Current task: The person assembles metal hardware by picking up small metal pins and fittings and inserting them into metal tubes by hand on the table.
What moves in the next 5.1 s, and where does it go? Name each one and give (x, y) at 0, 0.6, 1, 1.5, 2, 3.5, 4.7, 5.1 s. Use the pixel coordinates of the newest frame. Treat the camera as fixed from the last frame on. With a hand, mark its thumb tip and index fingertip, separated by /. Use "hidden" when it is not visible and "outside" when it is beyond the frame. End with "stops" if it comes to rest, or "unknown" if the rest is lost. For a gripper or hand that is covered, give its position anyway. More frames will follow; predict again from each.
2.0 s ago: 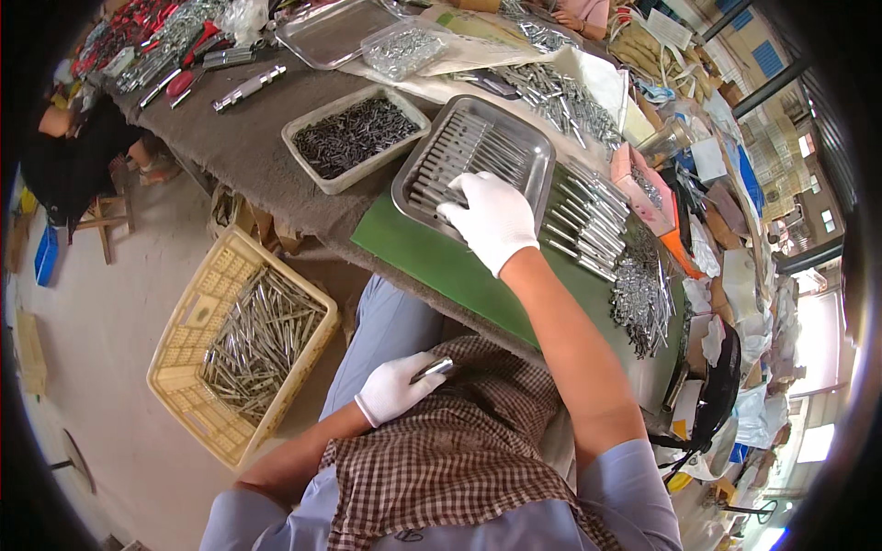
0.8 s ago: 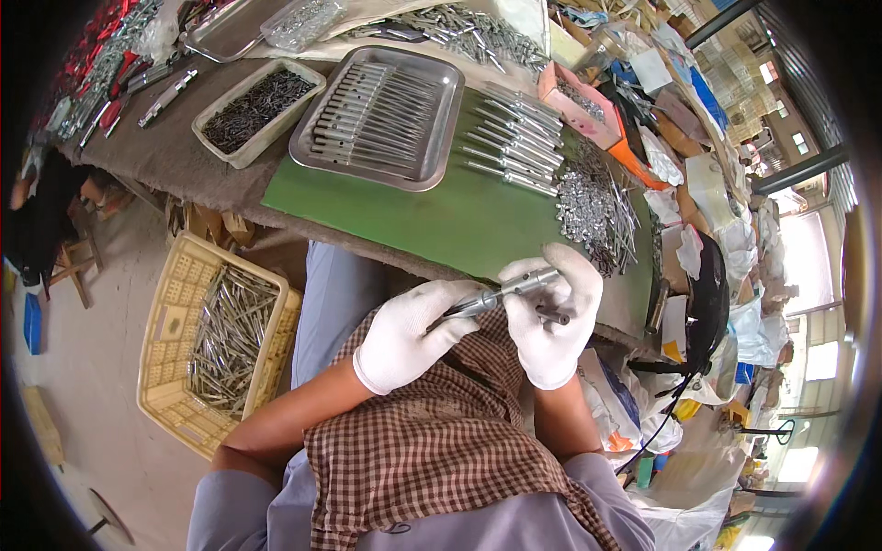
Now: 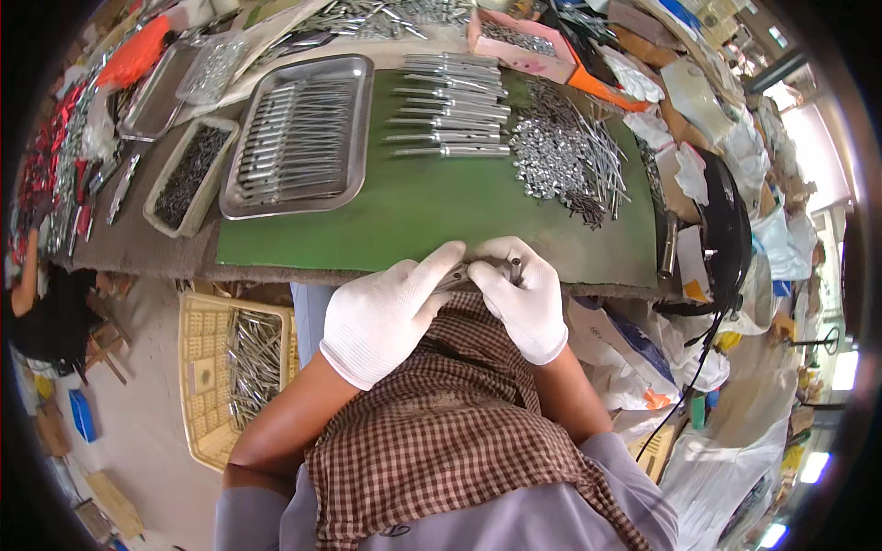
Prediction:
silver metal tube with rod: (455, 277) (487, 257) (506, 250) (510, 248) (509, 252) (511, 256) (493, 249) hidden
small metal punch tool: (515, 270) (608, 232) (585, 241) (554, 252) (577, 224) (543, 255) (585, 221) hidden
left hand: (434, 295)/(450, 255) (473, 266)/(487, 251) (491, 256)/(500, 246) (494, 258)/(503, 245) (493, 259)/(501, 248) (494, 267)/(510, 242) (477, 262)/(478, 240) (284, 350)/(274, 325)
right hand: (473, 267)/(471, 256) (593, 226)/(583, 218) (545, 215)/(544, 207) (529, 251)/(532, 238) (564, 221)/(566, 212) (526, 259)/(535, 251) (606, 200)/(573, 230) (657, 174)/(670, 171)

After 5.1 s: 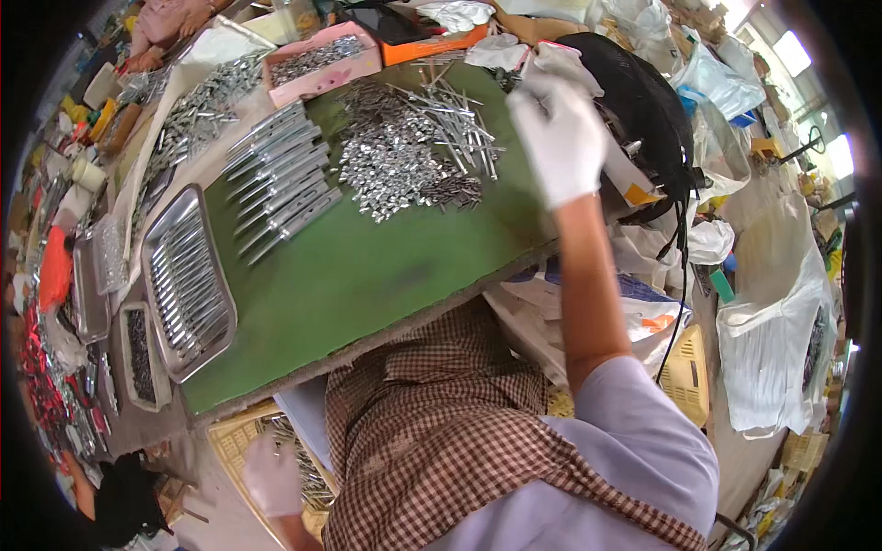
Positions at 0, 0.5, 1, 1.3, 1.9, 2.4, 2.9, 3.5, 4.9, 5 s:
white rag with red edge: (565, 67) (357, 244) (405, 227) (463, 267) (561, 65) stops
left hand: (286, 447)/(268, 430) (346, 380)/(350, 362) (267, 459)/(260, 442) (282, 399)/(273, 387) (283, 400)/(275, 392) (257, 398)/(243, 399) (304, 393)/(292, 385) (293, 380)/(280, 369) (295, 342)/(284, 317) (290, 214)/(271, 187)
right hand: (512, 100)/(530, 86) (395, 256)/(371, 234) (424, 250)/(423, 227) (477, 282)/(482, 275) (400, 335)/(431, 324) (472, 290)/(479, 284) (446, 291)/(460, 281) (440, 299)/(452, 285) (474, 299)/(483, 300) (470, 310)/(481, 311)

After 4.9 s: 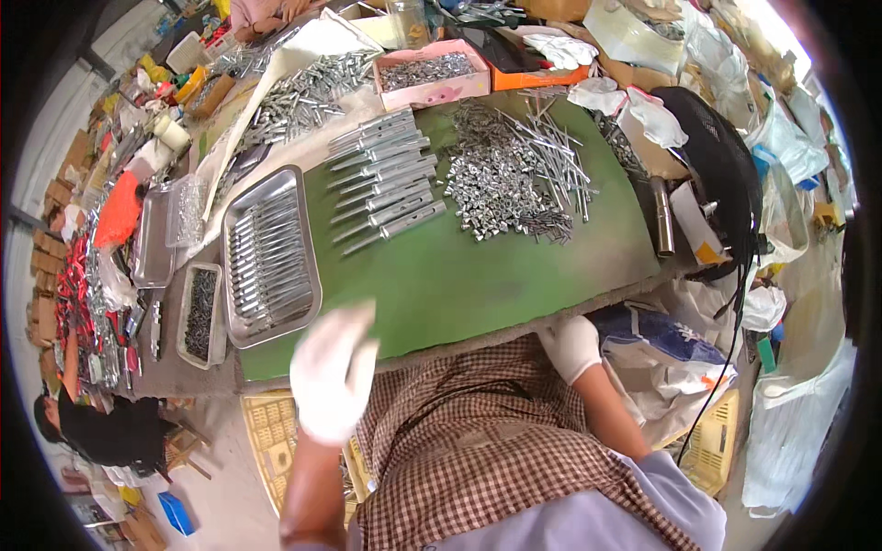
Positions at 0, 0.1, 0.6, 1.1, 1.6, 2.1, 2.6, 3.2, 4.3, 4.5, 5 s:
silver metal tube with rod: (407, 222) (407, 222) (407, 222) (412, 263) (420, 285) (427, 289) (419, 296) (475, 307) (475, 306) stops
small metal punch tool: hidden hidden hidden (453, 255) (496, 280) (513, 280) (501, 294) (527, 288) (521, 151) (528, 158) (538, 166)
left hand: (372, 337)/(367, 313) (391, 217)/(376, 188) (400, 122)/(383, 132) (407, 149)/(384, 157) (415, 163)/(381, 138) (434, 300)/(429, 284) (422, 308)/(415, 285) (460, 320)/(472, 295) (461, 318)/(471, 304) stops
right hand: (539, 328)/(546, 331) (535, 338)/(544, 341) (478, 273)/(477, 247) (449, 264)/(452, 246) (478, 271)/(469, 247) (494, 277)/(488, 263) (487, 299)/(479, 274) (510, 294)/(509, 301) (516, 158)/(517, 152) (518, 166)/(520, 160) (523, 176)/(526, 171)

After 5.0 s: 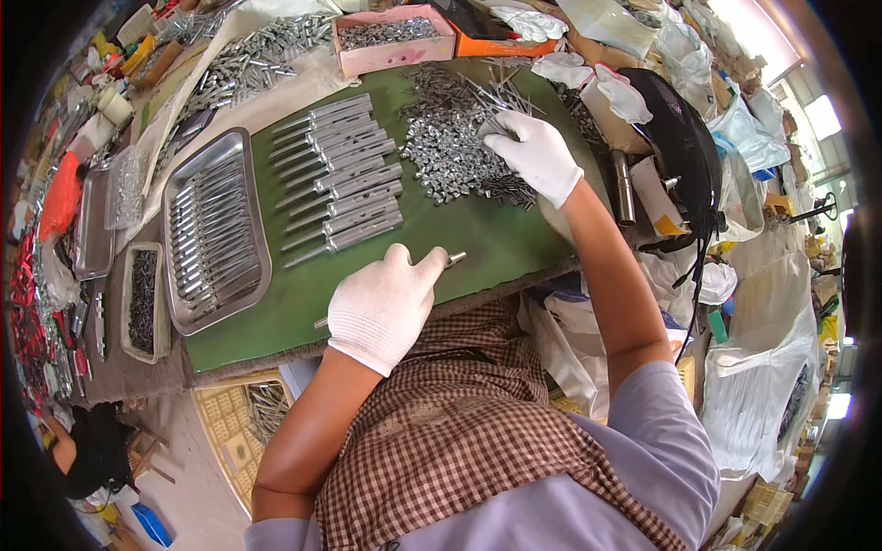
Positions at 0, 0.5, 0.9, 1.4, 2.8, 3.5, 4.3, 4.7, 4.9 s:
silver metal tube with rod: (438, 266) (439, 262) (443, 270) (442, 271) (442, 268) (287, 388) hidden hidden hidden
silver metal tube with rod: (360, 233) (360, 233) (360, 233) (360, 233) (360, 233) (360, 233) (423, 256) (429, 275) (427, 275)
small metal punch tool: (503, 132) (466, 255) (484, 187) (485, 206) hidden (482, 227) (483, 249) (475, 251) (473, 248)
left hand: (423, 280)/(434, 266) (422, 279)/(429, 263) (429, 285)/(435, 273) (430, 285)/(434, 272) (428, 289)/(435, 270) (292, 390)/(279, 373) (394, 271)/(394, 247) (404, 291)/(415, 255) (403, 291)/(423, 263)
right hand: (487, 141)/(489, 137) (457, 263)/(458, 249) (474, 194)/(480, 186) (477, 213)/(483, 207) (509, 188)/(480, 249) (491, 198)/(466, 210) (472, 250)/(450, 242) (451, 255)/(448, 261) (447, 258)/(448, 258)

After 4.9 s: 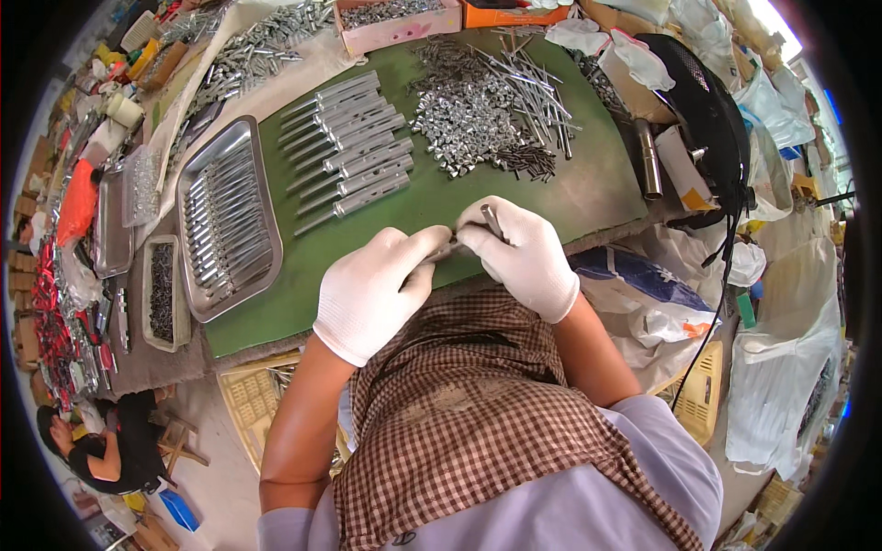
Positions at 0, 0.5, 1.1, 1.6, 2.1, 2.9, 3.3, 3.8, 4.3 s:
silver metal tube with rod: (440, 251) (442, 246) (450, 242) (449, 242) (452, 240) (469, 241) stops
small metal punch tool: (492, 222) (488, 219) (496, 210) (492, 209) (487, 208) (505, 167) (513, 175) (512, 212) (494, 234)
left hand: (420, 268)/(439, 238) (437, 264)/(441, 228) (434, 263)/(441, 234) (432, 260)/(439, 245) (438, 258)/(440, 244) (456, 258)/(457, 246) (455, 258)/(456, 245) (454, 258)/(457, 240) (451, 264)/(460, 238)
right hand: (464, 232)/(465, 233) (462, 232)/(464, 223) (472, 226)/(472, 221) (484, 139)/(477, 133) (475, 207)/(465, 200) (501, 174)/(509, 166) (510, 177)/(509, 170) (501, 220)/(488, 209) (489, 241)/(479, 226)

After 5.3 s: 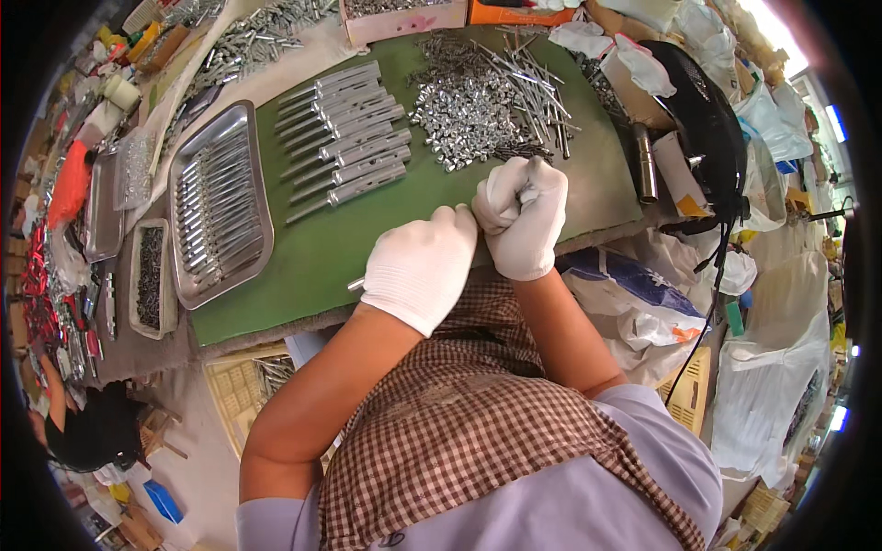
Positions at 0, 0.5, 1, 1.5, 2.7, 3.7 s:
silver metal tube with rod: (361, 187) (361, 187) (393, 211) (430, 243) (464, 239) (463, 238)
small metal punch tool: (525, 196) (500, 204) (492, 208) (478, 217) (530, 124) (507, 203)
left hand: (459, 241)/(451, 227) (330, 307)/(324, 272) (386, 224)/(386, 201) (408, 260)/(426, 228) (442, 255)/(453, 242) (444, 253)/(454, 237)
right hand: (546, 153)/(515, 209) (499, 158)/(467, 155) (480, 205)/(458, 207) (458, 229)/(460, 237) (528, 132)/(520, 116) (491, 205)/(491, 196)

